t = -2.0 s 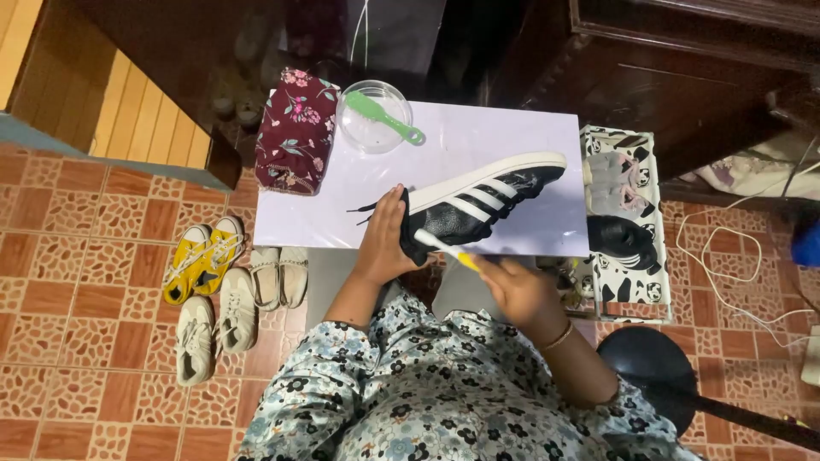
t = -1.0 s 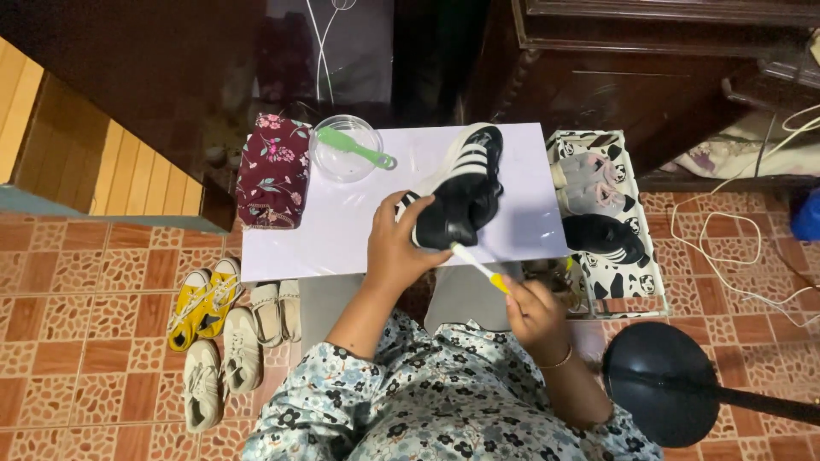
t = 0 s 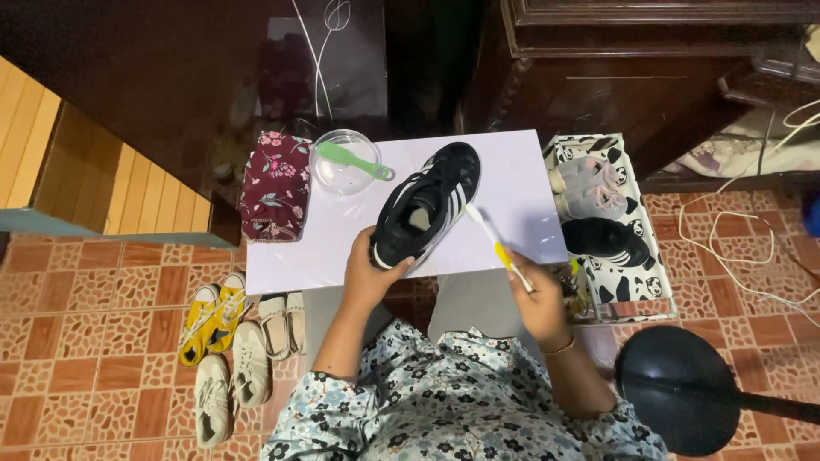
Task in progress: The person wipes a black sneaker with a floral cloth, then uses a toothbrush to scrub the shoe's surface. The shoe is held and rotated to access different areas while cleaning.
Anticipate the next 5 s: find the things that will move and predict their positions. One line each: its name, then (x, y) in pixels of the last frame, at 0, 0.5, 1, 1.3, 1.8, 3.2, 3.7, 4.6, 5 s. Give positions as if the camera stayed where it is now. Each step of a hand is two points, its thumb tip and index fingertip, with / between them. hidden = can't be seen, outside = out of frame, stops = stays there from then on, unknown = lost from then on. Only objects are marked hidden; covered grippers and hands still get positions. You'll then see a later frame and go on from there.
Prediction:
black sneaker with white stripes: (428, 205) (416, 205) (412, 210) (406, 211) (414, 203) (414, 208) (417, 221) stops
yellow and white toothbrush: (500, 250) (477, 250) (394, 153) (370, 153) (366, 160) stops
maroon floral cloth: (275, 187) (275, 187) (275, 187) (275, 187) (275, 187) (491, 169) (492, 201) (520, 221) (481, 246)
left hand: (414, 260)/(382, 227) (371, 257)/(350, 227) (367, 252)/(343, 225) (365, 250)/(342, 225) (318, 229)/(299, 216) (374, 264)/(336, 208) (382, 265)/(355, 225) (387, 264)/(359, 223) (386, 263)/(361, 221)
right hand: (510, 271)/(506, 246) (492, 276)/(488, 255) (421, 165)/(414, 153) (392, 160)/(387, 151) (477, 181)/(476, 175) (487, 155)/(492, 134) (465, 194)/(464, 175) (536, 192)/(527, 196) (450, 248)/(451, 217)

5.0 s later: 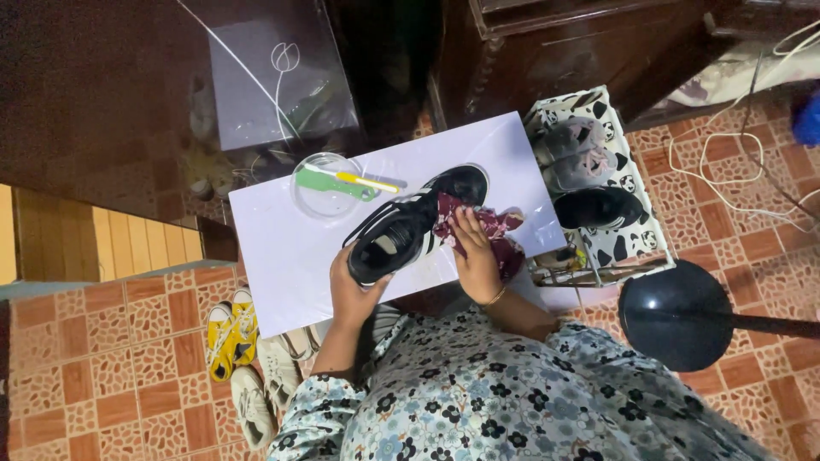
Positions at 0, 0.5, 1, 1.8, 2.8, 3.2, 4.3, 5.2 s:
black sneaker with white stripes: (418, 224) (420, 225) (420, 223) (436, 267) (445, 241) (441, 239) (436, 224) (433, 214)
maroon floral cloth: (480, 230) (507, 211) (478, 245) (488, 229) (489, 179) (478, 191) (492, 206) (409, 266)
left hand: (393, 278)/(360, 243) (394, 279)/(359, 244) (393, 281)/(366, 232) (407, 286)/(413, 267) (400, 282)/(406, 254) (402, 282)/(402, 249) (413, 283)/(387, 243) (414, 267)/(385, 234)
right hand: (452, 247)/(448, 218) (524, 193)/(518, 194) (459, 263)/(453, 247) (445, 263)/(437, 246) (470, 209)/(461, 187) (473, 214)/(465, 206) (493, 218)/(495, 202) (410, 300)/(385, 292)

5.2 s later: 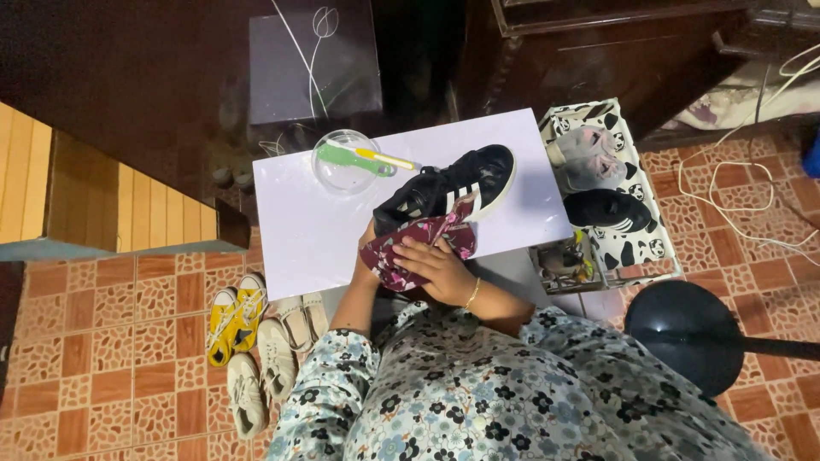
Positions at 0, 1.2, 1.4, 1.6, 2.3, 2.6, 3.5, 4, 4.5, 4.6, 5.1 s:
black sneaker with white stripes: (445, 195) (445, 205) (449, 205) (445, 203) (438, 211) (450, 203) (453, 203) (451, 203) (452, 205) (453, 204) (461, 194)
maroon floral cloth: (416, 250) (476, 213) (490, 212) (490, 199) (480, 185) (533, 134) (498, 153) (504, 158) (519, 204) (523, 219) (475, 283)
left hand: (424, 240)/(397, 208) (427, 255)/(398, 214) (425, 254)/(398, 213) (424, 254)/(397, 213) (422, 255)/(398, 215) (423, 255)/(399, 213) (426, 255)/(402, 213) (425, 256)/(401, 214) (428, 255)/(398, 217) (429, 260)/(396, 223) (454, 325)/(411, 251)
right hand: (416, 273)/(393, 262) (478, 217)/(479, 185) (506, 203)/(505, 191) (495, 196)/(504, 175) (490, 157)/(483, 157) (533, 128)/(544, 117) (489, 134)/(492, 140) (515, 132)/(511, 133) (541, 189)/(529, 195) (544, 196)/(528, 206) (487, 228)/(459, 237)

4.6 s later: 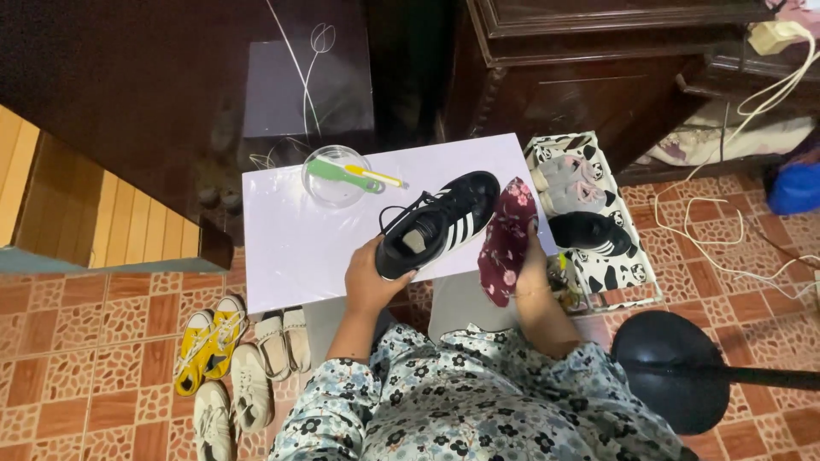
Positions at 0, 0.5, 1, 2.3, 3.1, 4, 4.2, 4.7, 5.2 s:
black sneaker with white stripes: (439, 223) (447, 213) (447, 213) (447, 213) (447, 213) (447, 213) (447, 213) (469, 203) (442, 217)
maroon floral cloth: (507, 239) (461, 297) (334, 287) (386, 260) (397, 281) (443, 308) (417, 288) (425, 213) (460, 205)
left hand: (414, 277)/(383, 239) (439, 338)/(396, 263) (363, 291)/(337, 284) (390, 268)/(377, 235) (392, 284)/(381, 256) (445, 288)/(422, 260) (370, 259)/(392, 233) (424, 253)/(393, 209) (420, 257)/(387, 216)
right hand: (528, 216)/(512, 228) (472, 241)/(444, 252) (442, 258)/(435, 238) (427, 248)/(429, 246) (443, 219)/(433, 218) (456, 221)/(432, 213) (406, 317)/(387, 264) (416, 226)/(408, 200) (450, 197)/(446, 176)

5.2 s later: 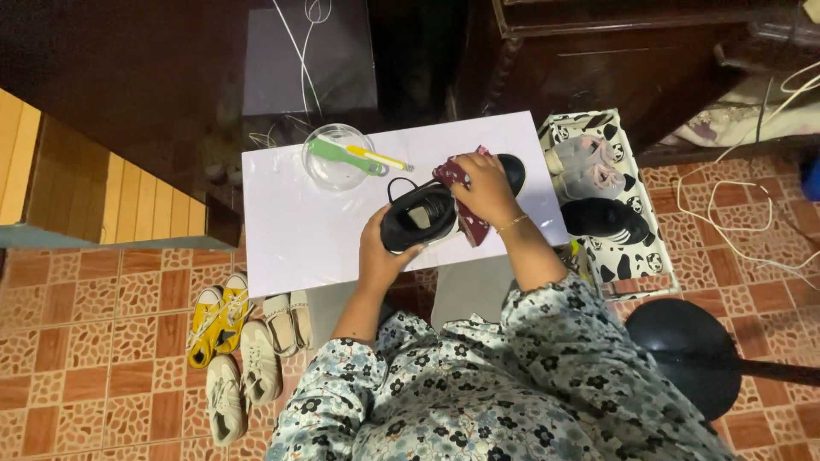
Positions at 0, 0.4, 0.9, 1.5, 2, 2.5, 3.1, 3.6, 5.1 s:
maroon floral cloth: (465, 192) (501, 182) (506, 176) (501, 179) (491, 169) (470, 170) (502, 164) (500, 171) (516, 185)
right hand: (454, 184)/(451, 162) (497, 167)/(498, 148) (506, 161)/(512, 139) (491, 197)/(491, 168) (478, 151)/(490, 144) (447, 158)/(456, 156) (501, 150)/(503, 154) (497, 157)/(500, 152) (516, 175)/(529, 160)

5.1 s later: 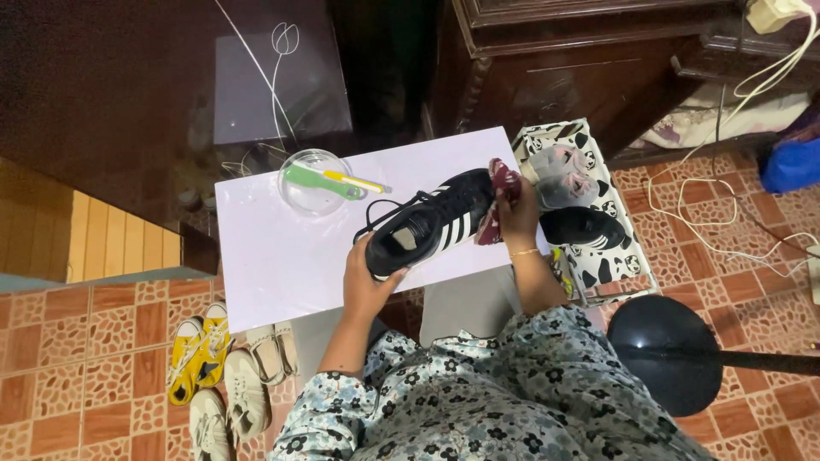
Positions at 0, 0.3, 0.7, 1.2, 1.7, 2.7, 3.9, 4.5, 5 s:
maroon floral cloth: (498, 199) (486, 192) (485, 190) (491, 190) (488, 190) (490, 206) (481, 176) (483, 191) (514, 170)
right hand: (498, 189)/(510, 174) (469, 210)/(505, 160) (480, 191)/(498, 170) (471, 211)/(503, 166) (470, 201)/(505, 166) (481, 223)/(496, 197) (483, 169)/(482, 158) (483, 194)/(478, 179) (513, 165)/(516, 162)

